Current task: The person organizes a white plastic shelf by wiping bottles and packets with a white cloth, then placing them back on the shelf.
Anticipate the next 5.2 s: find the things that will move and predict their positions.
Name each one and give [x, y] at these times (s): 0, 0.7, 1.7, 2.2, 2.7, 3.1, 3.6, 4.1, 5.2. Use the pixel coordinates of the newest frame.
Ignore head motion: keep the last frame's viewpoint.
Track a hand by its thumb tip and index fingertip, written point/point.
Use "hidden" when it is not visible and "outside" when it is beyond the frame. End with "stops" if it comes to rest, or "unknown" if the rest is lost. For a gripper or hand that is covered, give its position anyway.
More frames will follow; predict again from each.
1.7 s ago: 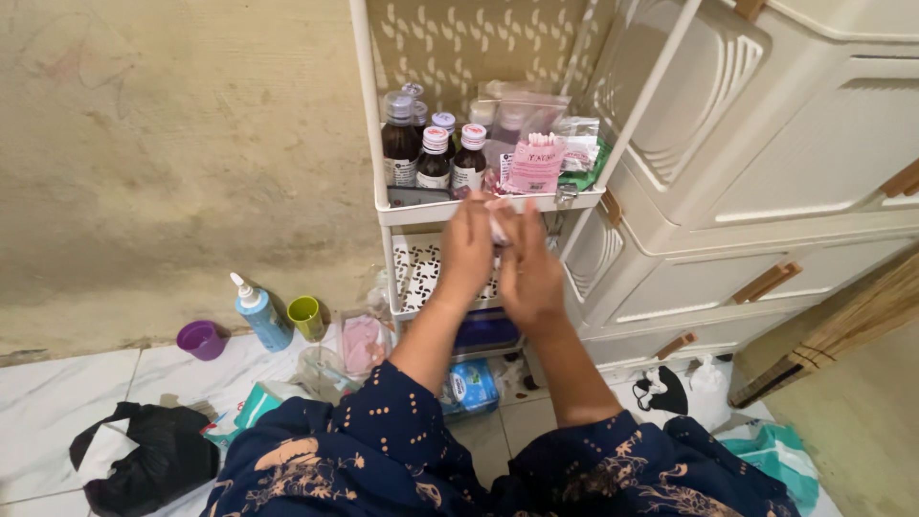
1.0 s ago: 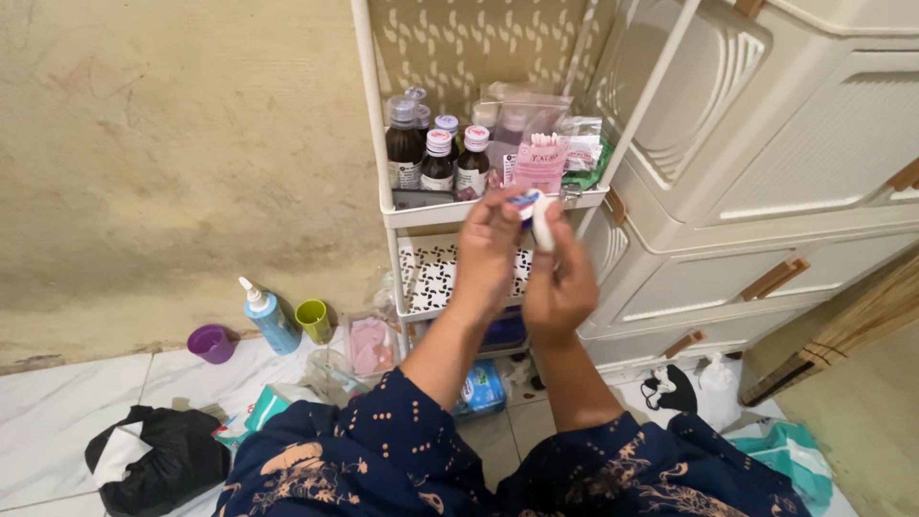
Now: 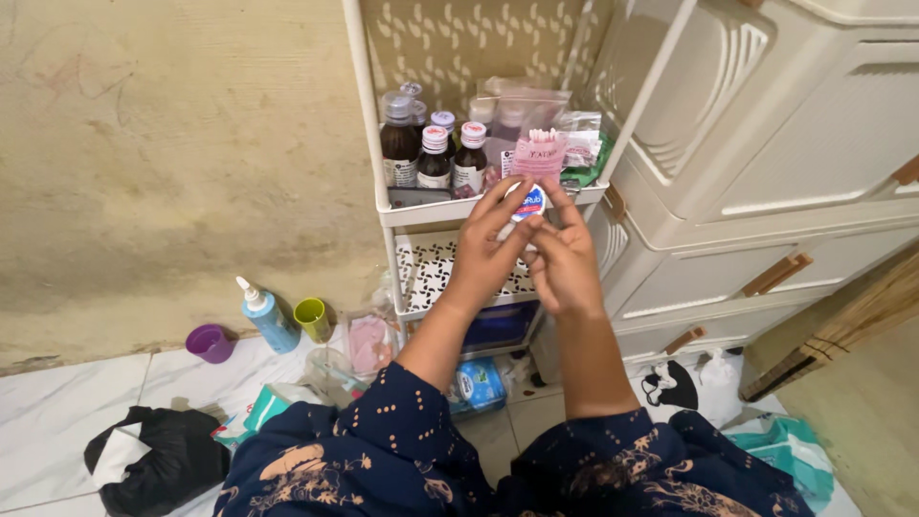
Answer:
small white jar with blue lid: [526, 201] [464, 183] [445, 122] stops
crumpled white cloth: [525, 207] [546, 209] [527, 262] hidden hidden hidden hidden hidden [664, 213]
left hand: [536, 221]/[532, 182] [459, 194]/[468, 167] [500, 207]/[506, 190] [488, 255]/[491, 246] [472, 254]/[473, 243] [480, 267]/[482, 252] [472, 265]/[474, 252] [473, 267]/[476, 252] [547, 227]/[543, 193]
right hand: [532, 226]/[546, 177] [566, 211]/[577, 180] [538, 250]/[523, 245] [519, 280]/[520, 277] [517, 273]/[515, 274] [526, 256]/[552, 230] [532, 245]/[540, 229] [533, 254]/[535, 250] [658, 218]/[683, 184]

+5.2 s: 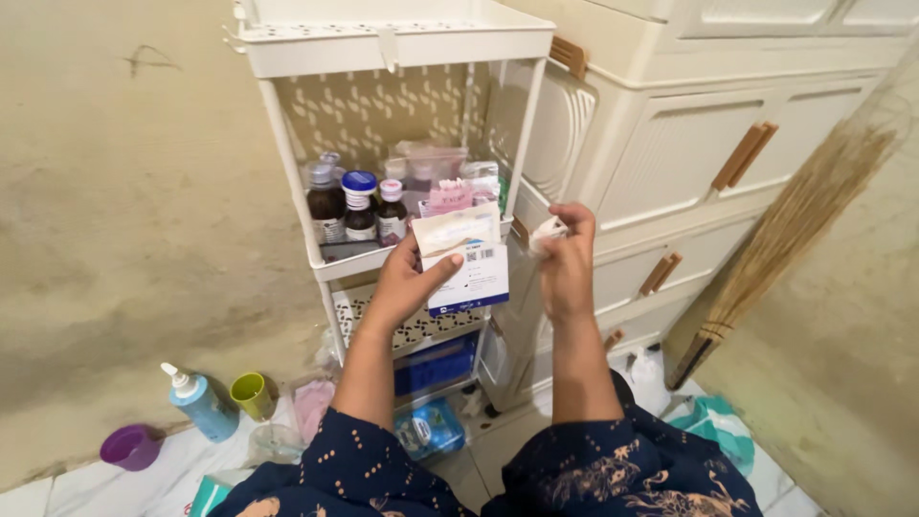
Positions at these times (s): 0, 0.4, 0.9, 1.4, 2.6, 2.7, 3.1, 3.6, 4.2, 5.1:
crumpled white cloth: [547, 234] [439, 248] [471, 215] [522, 208] [454, 245] [459, 240] [518, 217] [472, 226] [412, 269] [433, 247]
white and blue box of packets: [462, 260] [457, 241] [449, 259] [453, 257] [447, 265] [448, 266] [462, 282] [448, 293] [384, 240] [413, 249]
left hand: [457, 259]/[451, 232] [452, 265]/[443, 220] [456, 275]/[446, 243] [450, 261]/[440, 230] [440, 264]/[474, 251] [437, 280]/[471, 239] [471, 306]/[463, 217] [466, 309]/[457, 221] [361, 241]/[401, 217] [416, 253]/[392, 196]
right hand: [544, 239]/[556, 210] [454, 266]/[447, 245] [479, 241]/[469, 215] [522, 220]/[522, 204] [462, 270]/[454, 243] [468, 271]/[459, 245] [523, 252]/[494, 222] [487, 261]/[464, 238] [426, 294]/[409, 268] [448, 278]/[437, 256]

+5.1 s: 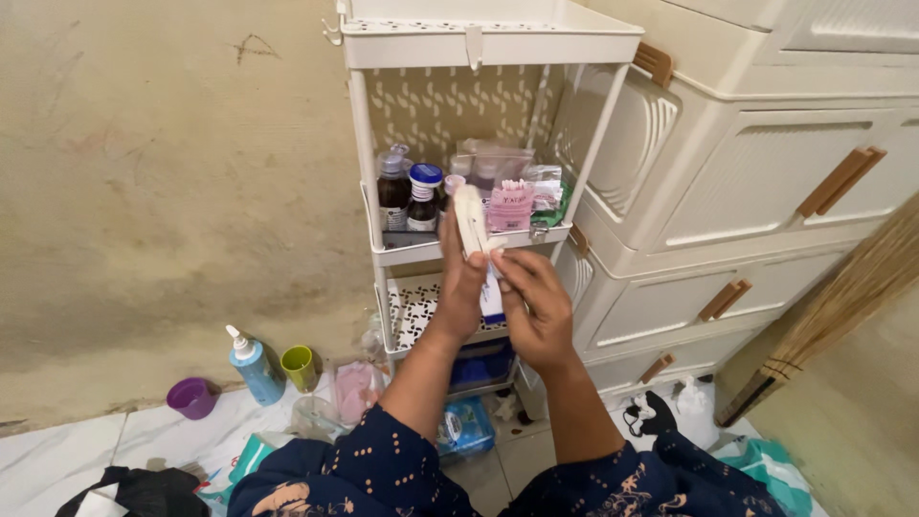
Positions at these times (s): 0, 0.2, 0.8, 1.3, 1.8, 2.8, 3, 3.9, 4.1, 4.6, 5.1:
crumpled white cloth: [494, 250] [472, 273] [476, 264] [511, 261] [545, 258] [570, 265] [582, 277] [546, 178] [549, 183] [485, 284] [511, 277]
white and blue box of packets: [478, 250] [440, 229] [446, 249] [459, 255] [481, 222] [531, 283] [533, 266] [520, 148] [509, 158] [519, 153] [519, 153]
left hand: [478, 255]/[458, 195] [447, 242]/[395, 188] [417, 247]/[451, 217] [408, 245]/[451, 219] [469, 232]/[448, 205] [507, 299]/[507, 259] [512, 279]/[505, 238] [463, 295]/[470, 278] [447, 293]/[450, 280] [437, 308]/[433, 298] [520, 282]/[523, 290]
right hand: [505, 283]/[497, 259] [487, 306]/[467, 286] [493, 289]/[480, 261] [493, 278]/[493, 239] [521, 258]/[538, 238] [572, 269]/[559, 241] [576, 285]/[556, 267] [530, 177]/[542, 168] [535, 180]/[552, 164] [477, 282]/[472, 295] [522, 250]/[483, 258]

